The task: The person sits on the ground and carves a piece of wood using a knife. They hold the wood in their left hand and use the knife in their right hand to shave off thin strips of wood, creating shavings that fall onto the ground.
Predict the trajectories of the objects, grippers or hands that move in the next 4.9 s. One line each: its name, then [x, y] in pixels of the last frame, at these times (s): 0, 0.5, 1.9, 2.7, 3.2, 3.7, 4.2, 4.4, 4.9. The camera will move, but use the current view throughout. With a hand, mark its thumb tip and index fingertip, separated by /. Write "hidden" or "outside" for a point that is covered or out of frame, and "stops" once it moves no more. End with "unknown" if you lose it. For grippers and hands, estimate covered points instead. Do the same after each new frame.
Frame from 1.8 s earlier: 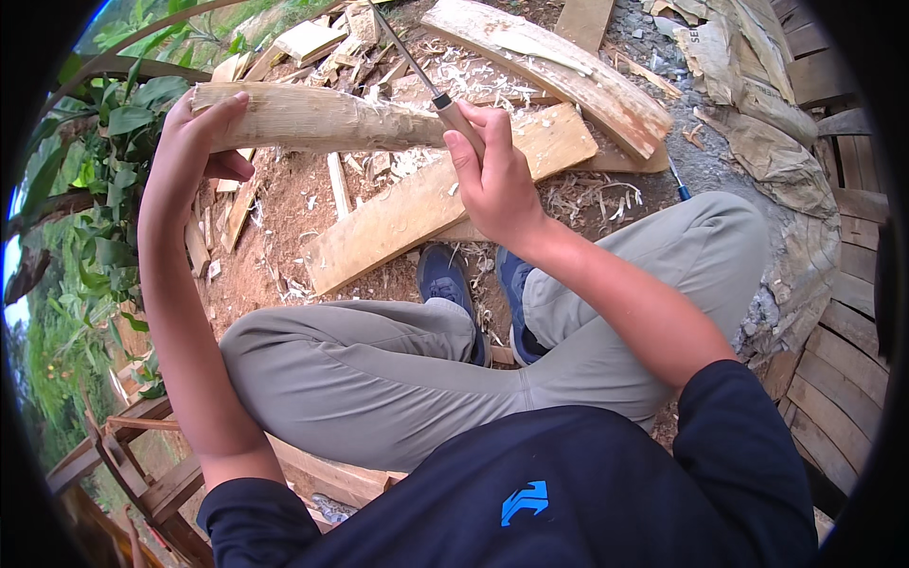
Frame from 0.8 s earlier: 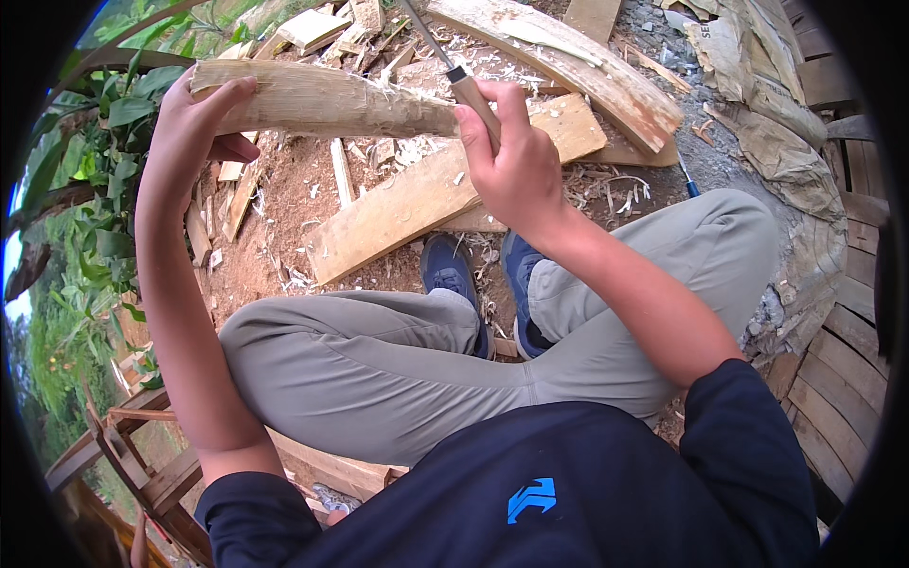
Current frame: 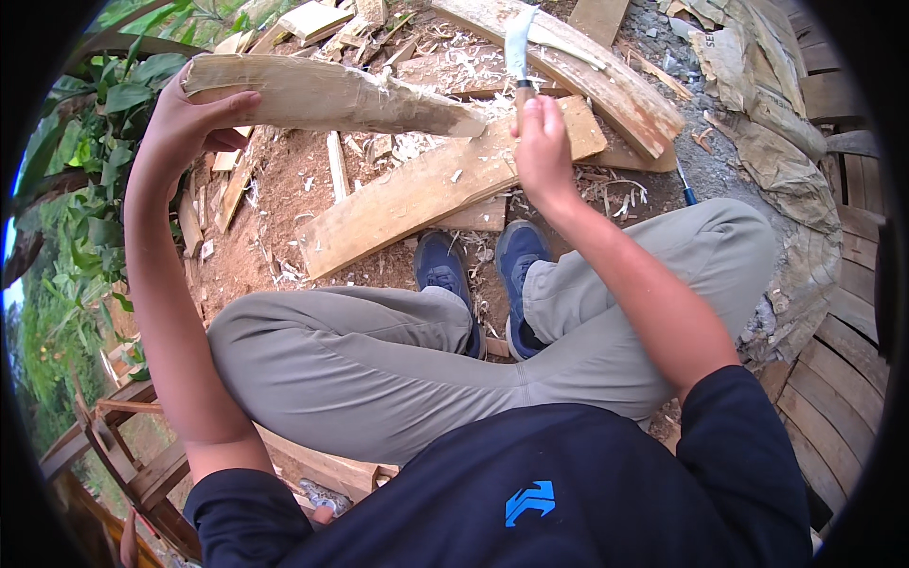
curved knife with wooden handle: [523, 80] [454, 135] [470, 129] [444, 82] [454, 81] [462, 120] [450, 80] [449, 108] [448, 111]
left hand: [259, 91]/[238, 79] [250, 99]/[232, 90] [257, 85]/[236, 79] [233, 74]/[228, 80] [243, 66]/[239, 69] [251, 59]/[244, 66] [240, 58]/[237, 63] stops
right hand: [516, 101]/[509, 112] [482, 126]/[473, 150] [478, 140]/[488, 133] [462, 121]/[469, 88] [465, 126]/[484, 110] [473, 140]/[486, 132] [461, 124]/[472, 113] [465, 129]/[479, 121] [462, 133]/[472, 119]

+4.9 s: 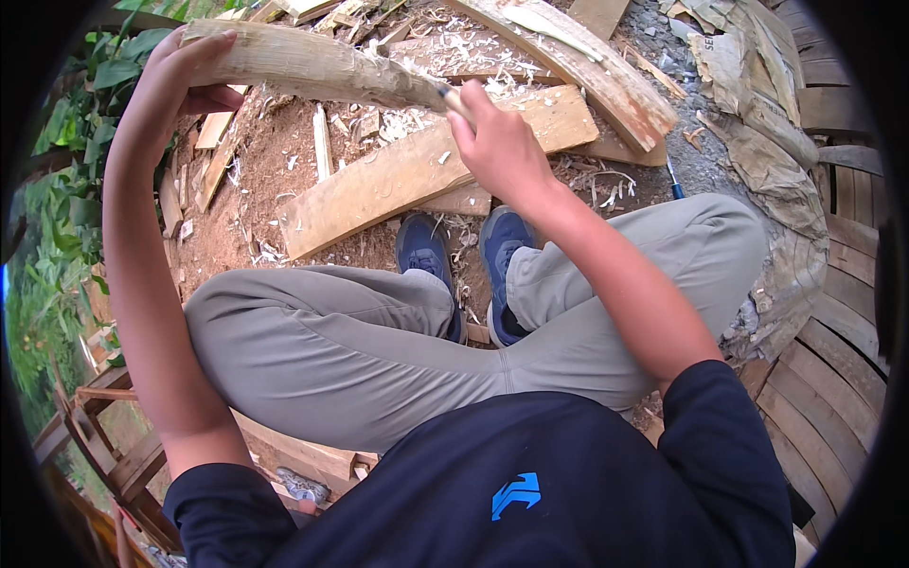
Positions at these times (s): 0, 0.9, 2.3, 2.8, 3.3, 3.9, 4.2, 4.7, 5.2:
tapered pale wood piece: [320, 65] [322, 64] [328, 64] [325, 60] [336, 55] [347, 55] [338, 61] [336, 59] [330, 60]
curved knife with wooden handle: [443, 89] [439, 62] [489, 56] [473, 94] [496, 47] [489, 37] [497, 33] [466, 106] [495, 59]
left hand: [235, 28]/[230, 37] [244, 24]/[231, 34] [272, 15]/[251, 23] [261, 17]/[237, 13] [279, 5]/outside [270, 8]/[242, 1] [264, 11]/outside [275, 11]/[239, 4] [259, 13]/[235, 15]
right hand: [456, 113]/[467, 100] [455, 101]/[474, 91] [472, 103]/[484, 106] [481, 107]/[495, 110] [472, 105]/[486, 113] [479, 85]/[485, 99] [487, 80]/[492, 91] [479, 118]/[495, 128] [472, 105]/[487, 107]

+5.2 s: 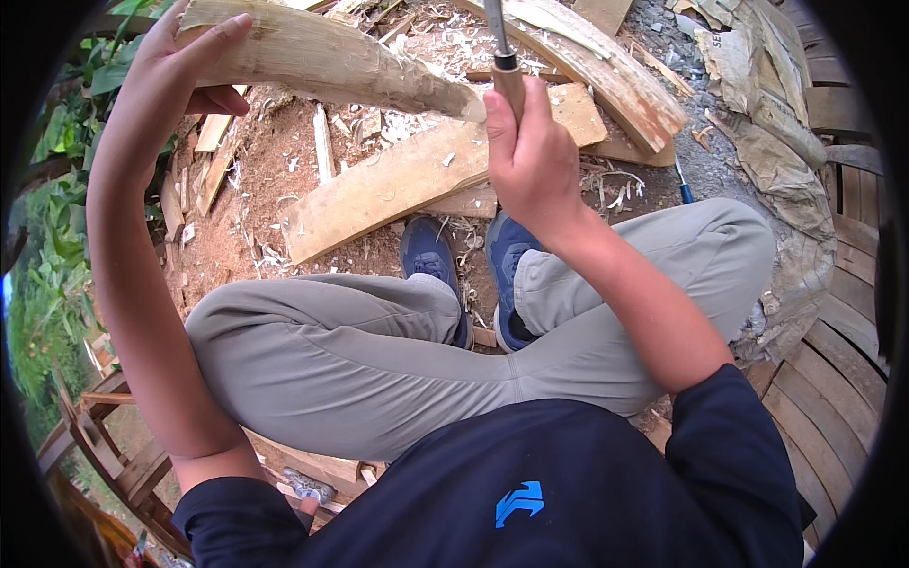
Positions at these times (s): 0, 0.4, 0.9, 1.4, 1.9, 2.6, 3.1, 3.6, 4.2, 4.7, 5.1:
curved knife with wooden handle: [504, 58] [472, 104] [529, 21] [482, 94] [505, 50] [483, 93] [467, 57] [468, 95] [484, 108] [528, 46] [501, 72]
left hand: [252, 14]/[229, 16] [253, 14]/[241, 18] [242, 21]/[230, 28] [263, 10]/[243, 14] [261, 14]/[217, 9] [279, 27]/[238, 4] [273, 29]/outside [273, 24]/outside [272, 28]/outside [257, 34]/[230, 3] [257, 25]/[231, 6]
right hand: [480, 107]/[496, 108] [484, 116]/[501, 124] [510, 68]/[518, 90] [495, 106]/[515, 113] [495, 97]/[512, 114] [503, 104]/[518, 115] [489, 112]/[499, 120] [500, 110]/[512, 118] [517, 115]/[527, 130] [510, 103]/[525, 109] [498, 125]/[517, 128]

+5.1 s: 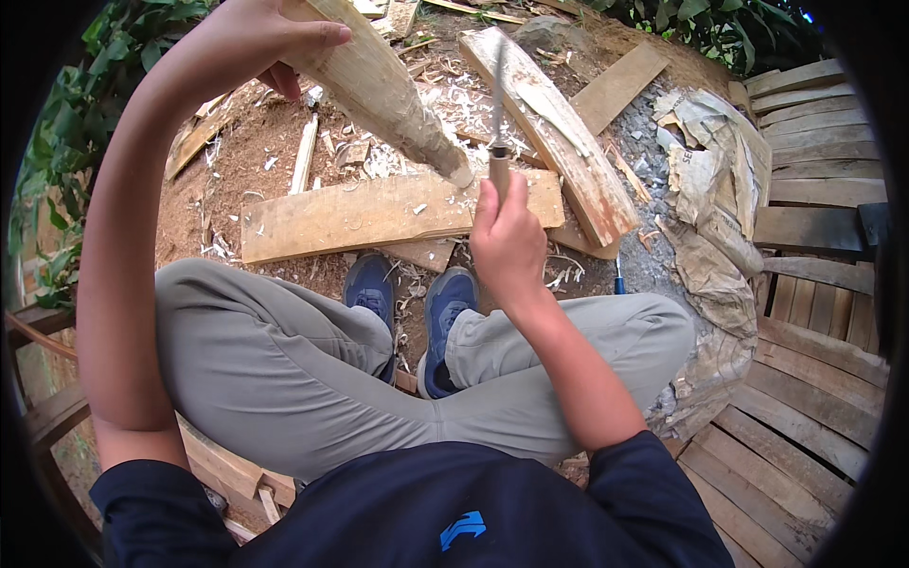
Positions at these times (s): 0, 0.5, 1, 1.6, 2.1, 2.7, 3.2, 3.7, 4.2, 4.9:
tapered pale wood piece: [378, 88] [369, 93] [378, 88] [379, 88] [373, 92] [438, 103] [428, 100] [414, 84] [385, 106] [384, 104]
curved knife with wooden handle: [498, 148] [514, 137] [471, 171] [503, 148] [568, 127] [532, 140] [531, 152] [524, 144] [538, 143] [470, 177]
left hand: [346, 25]/outside [356, 22]/outside [339, 28]/outside [351, 35]/outside [335, 40]/outside [368, 104]/[379, 50] [351, 79]/[344, 37] [372, 43]/[364, 9] [334, 27]/[319, 4] [370, 40]/[326, 6]
right hand: [481, 194]/[494, 199] [519, 168]/[519, 188] [488, 190]/[498, 203] [502, 187]/[505, 207] [543, 164]/[521, 187] [533, 166]/[510, 182] [525, 166]/[511, 178] [521, 153]/[527, 161] [539, 153]/[537, 168] [477, 194]/[476, 212]

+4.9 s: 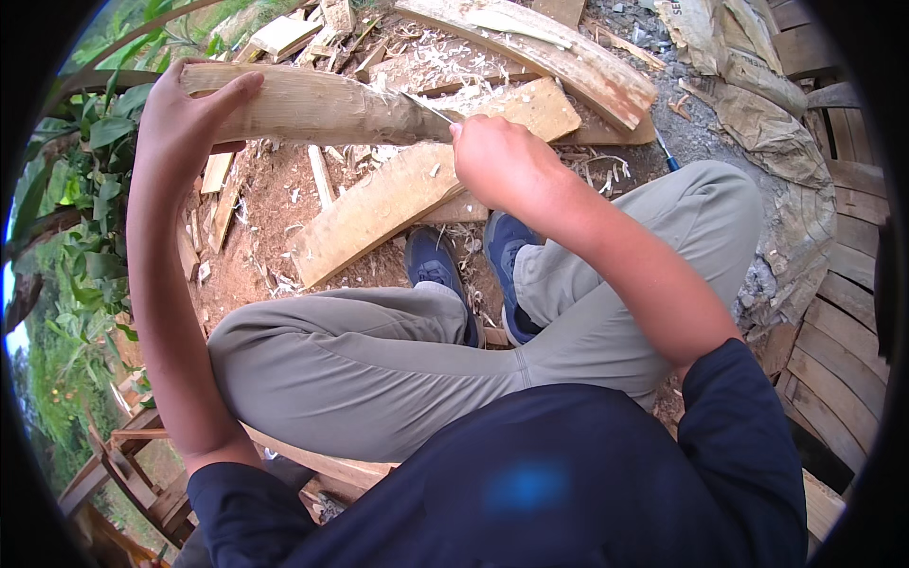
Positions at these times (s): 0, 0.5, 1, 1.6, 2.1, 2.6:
tapered pale wood piece: [321, 108] [335, 90] [326, 105] [329, 128] [395, 204] [423, 220]
curved knife with wooden handle: [449, 122] [478, 101] [455, 119] [489, 127] [477, 161] [458, 174]
left hand: [265, 74]/[224, 71] [292, 65]/[268, 31] [255, 75]/[225, 74] [240, 117]/[221, 117] [317, 243]/[314, 251] [358, 280]/[354, 284]
right hand: [461, 134]/[476, 150] [502, 127]/[503, 127] [468, 131]/[483, 147] [505, 132]/[531, 148] [482, 164]/[510, 167] [460, 181]/[488, 175]

